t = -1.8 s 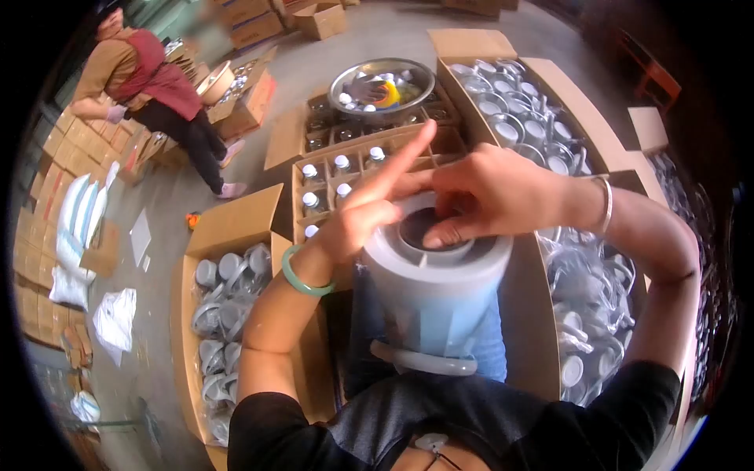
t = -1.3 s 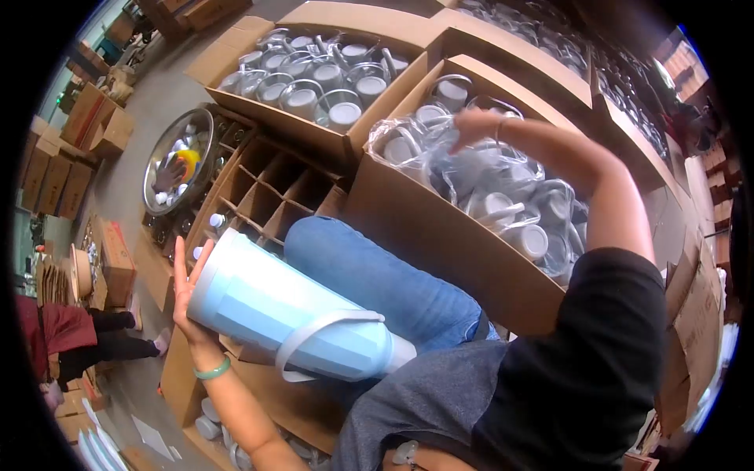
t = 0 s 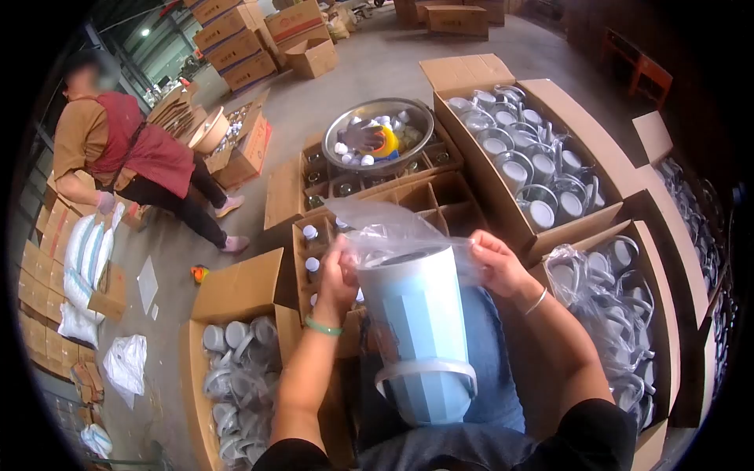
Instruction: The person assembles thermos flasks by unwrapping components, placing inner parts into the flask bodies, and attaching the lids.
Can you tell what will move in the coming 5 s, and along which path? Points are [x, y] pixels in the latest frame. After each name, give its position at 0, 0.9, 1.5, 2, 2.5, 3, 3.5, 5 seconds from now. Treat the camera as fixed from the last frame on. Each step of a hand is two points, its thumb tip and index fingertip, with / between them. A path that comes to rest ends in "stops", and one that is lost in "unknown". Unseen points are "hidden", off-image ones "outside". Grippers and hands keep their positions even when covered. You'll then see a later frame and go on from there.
light blue thermos flask: [418, 330] [403, 378] [359, 417] [397, 398] [415, 310] [423, 294] [407, 266] [442, 236]
clear plastic bag: [395, 230] [400, 352] [360, 402] [410, 422] [423, 317] [438, 294] [416, 256] [442, 227]
mint green thermos flask: [542, 215] [542, 215] [542, 215] [542, 215] [542, 215] [542, 215] [542, 215] [581, 242]
clear plastic bag: [538, 207] [538, 207] [538, 207] [538, 207] [538, 207] [538, 207] [538, 207] [578, 248]
left hand: [340, 243]/[353, 250] [422, 470]/[420, 448] [336, 439]/[305, 413] [423, 447]/[353, 376] [325, 334]/[324, 315] [346, 305]/[338, 287] [325, 257]/[306, 241] [399, 180]/[395, 175]
right hand: [474, 252]/[474, 258] [431, 418]/[426, 416] [470, 321]/[475, 314] [394, 405]/[425, 383] [521, 249]/[534, 246] [524, 285]/[537, 286] [552, 259]/[560, 261] [587, 224]/[589, 214]

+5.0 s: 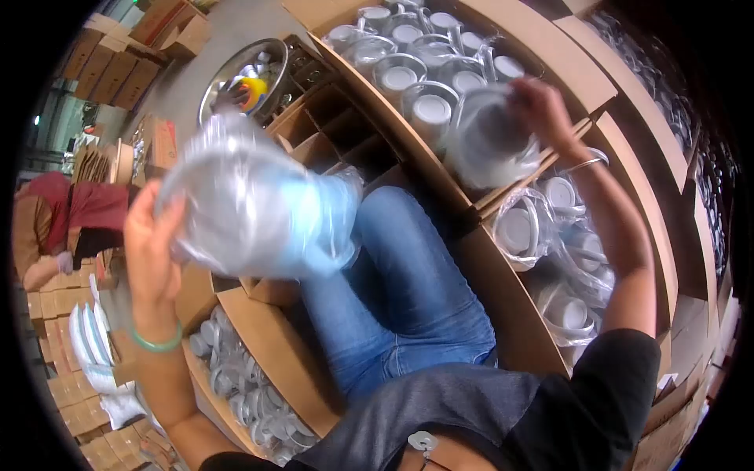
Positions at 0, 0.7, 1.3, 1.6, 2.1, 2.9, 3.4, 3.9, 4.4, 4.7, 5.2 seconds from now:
light blue thermos flask: [265, 218] [503, 92] [457, 123] [485, 94] [480, 154] [486, 167] stops
clear plastic bag: [253, 212] [500, 82] [453, 131] [480, 102] [484, 144] [487, 152] stops
mint green thermos flask: [489, 139] [666, 153] [662, 157] [662, 156] [683, 162] [516, 272] [403, 453] [356, 330] [358, 287] [326, 290] [329, 292]
clear plastic bag: [489, 147] [669, 169] [668, 175] [668, 176] [695, 189] [356, 240] [360, 308] hidden hidden hidden [238, 224]
grey round screw-on base cap: hidden hidden hidden hidden hidden [488, 381] [390, 319] [317, 266] [272, 230] [238, 249] [245, 251]
left hand: [176, 198]/[178, 189] outside [521, 45]/[507, 51] [558, 34]/[531, 30] [489, 179]/[479, 167] [359, 297]/[357, 290] [340, 260]/[375, 254] [260, 250]/[301, 229] [240, 223]/[262, 226] [222, 246]/[240, 242] [193, 310]/[204, 259]

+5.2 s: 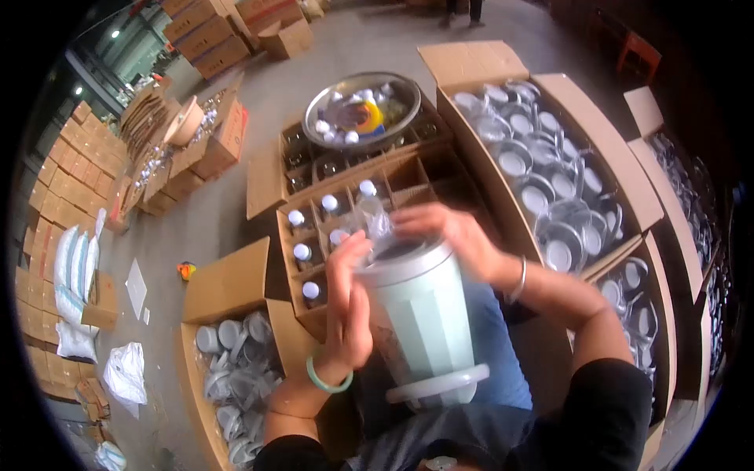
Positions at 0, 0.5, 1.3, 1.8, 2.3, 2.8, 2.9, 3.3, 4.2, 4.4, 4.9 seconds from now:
grey round screw-on base cap: [403, 253] [404, 261] [361, 204] [343, 265] [349, 271] [349, 271] [349, 271] [348, 266] [305, 199] [310, 197] [338, 193]
silver glass thermos liner: [368, 191] [368, 191] [366, 191] [365, 191] [343, 177] [410, 211] [414, 232] [397, 256] [413, 274] [419, 274] hidden
left hand: [348, 288]/[363, 241] [341, 308]/[354, 239] [318, 238]/[310, 188] [324, 246]/[315, 235] [308, 176]/[355, 175] [332, 225]/[366, 190] [330, 227]/[331, 211] [327, 274]/[323, 274] [304, 242]/[286, 221] [304, 247]/[288, 217] [331, 253]/[296, 214]
right hand: [434, 234]/[400, 218] [461, 218]/[411, 198] [420, 157]/[370, 179] [368, 199]/[362, 173] [370, 199]/[331, 168] [450, 195]/[430, 101] [456, 251]/[420, 163] [421, 255]/[406, 227] [426, 279]/[424, 268] [367, 221]/[372, 193] [391, 196]/[397, 166]

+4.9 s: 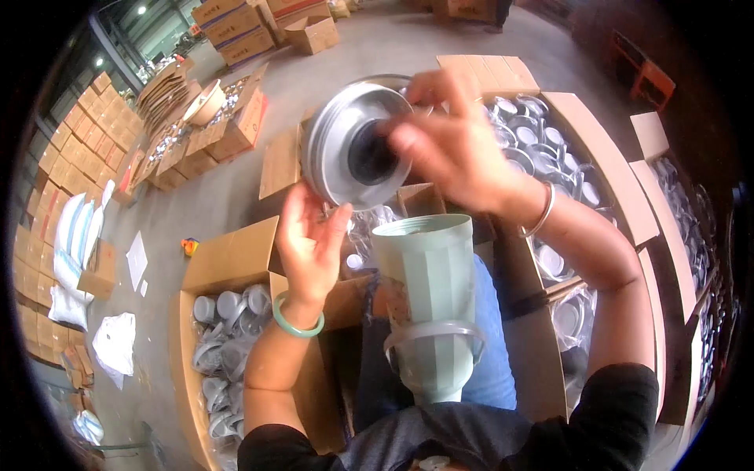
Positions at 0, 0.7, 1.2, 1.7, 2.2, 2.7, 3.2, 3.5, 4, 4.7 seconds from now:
grey round screw-on base cap: [359, 146] [408, 157] [384, 123] [382, 128] [381, 130] [422, 207] [432, 211] [443, 210] [429, 213] [432, 218]
left hand: [345, 203]/[319, 170] [349, 151]/[368, 135] [317, 135]/[336, 110] [321, 143]/[333, 115] [321, 147]/[330, 120] [392, 208]/[404, 193] [409, 213]/[427, 198] [430, 214]/[442, 200] [375, 201]/[407, 207] [396, 209]/[401, 209]
right hand: [399, 151]/[406, 134] [433, 191]/[435, 175] [407, 179]/[411, 160] [399, 168]/[402, 150] [431, 137]/[430, 102] [448, 193]/[427, 192] [466, 202]/[444, 203] [473, 189]/[428, 190] [460, 191]/[427, 206] [453, 198]/[420, 213]

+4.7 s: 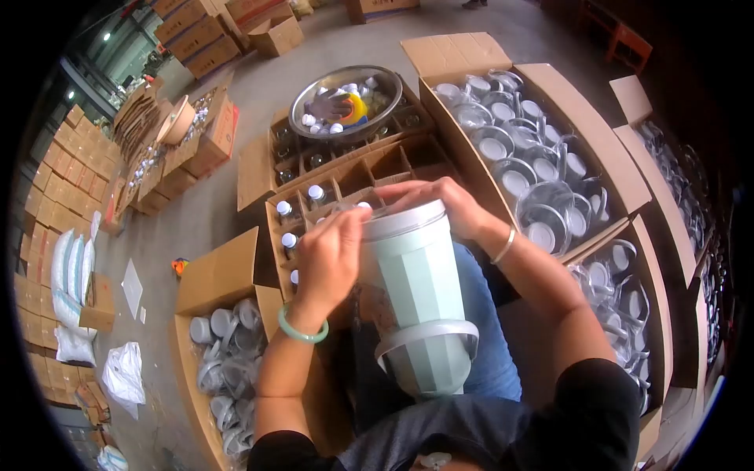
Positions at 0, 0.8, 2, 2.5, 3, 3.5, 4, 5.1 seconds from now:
mint green thermos flask: [419, 300] [409, 301] [408, 322] [415, 350] [430, 441] [424, 400] [371, 388] [409, 300]
clear plastic bag: hidden hidden hidden hidden hidden hidden [360, 230] [374, 199]
grey round screw-on base cap: [401, 218] [389, 218] [387, 233] [393, 267] [419, 429] [388, 358] [287, 366] [385, 222]
left hand: [358, 215]/[367, 212] [333, 185]/[383, 188] [332, 203]/[380, 206] [359, 244]/[390, 216] [372, 374]/[410, 307] [337, 319]/[374, 264] [265, 317]/[281, 274] [313, 230]/[327, 241]
right hand: [422, 193]/[389, 212] [393, 213]/[370, 184] [415, 240]/[388, 220] [385, 269]/[378, 243] [411, 417]/[421, 371] [376, 286]/[414, 261] [350, 242]/[360, 220] [454, 225]/[447, 220]

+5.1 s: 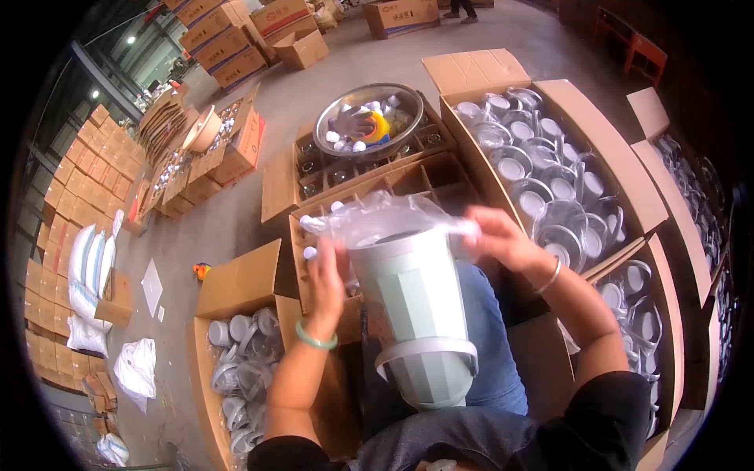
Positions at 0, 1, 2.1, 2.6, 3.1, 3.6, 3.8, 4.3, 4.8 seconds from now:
mint green thermos flask: [417, 318] [408, 344] [424, 413] [468, 292] [627, 369] [607, 366] [604, 374] hidden hidden
clear plastic bag: [389, 221] [404, 318] [404, 405] [437, 285] [625, 353] [607, 373] [603, 379] hidden hidden
grey round screw-on base cap: [398, 244] [391, 260] hidden hidden hidden hidden hidden hidden hidden
light blue thermos flask: hidden hidden hidden [629, 357] [629, 357] [629, 357] [629, 357] [617, 320] [646, 307]
clear plastic bag: hidden hidden hidden [635, 363] [635, 363] [635, 363] [635, 363] [620, 339] [623, 326]
left hand: [332, 247]/[345, 259] [417, 446]/[409, 434] [329, 439]/[308, 403] [314, 368]/[292, 279] [639, 318]/[638, 294] [593, 405]/[601, 375] [567, 422]/[589, 395] [574, 362]/[588, 316] [580, 323]/[604, 299]
right hand: [463, 248]/[457, 243] [445, 398]/[457, 392] outside [575, 392]/[572, 392] [595, 410]/[627, 400] [599, 413]/[612, 400] [621, 374]/[627, 366] [668, 318]/[652, 329] [731, 270]/[730, 290]

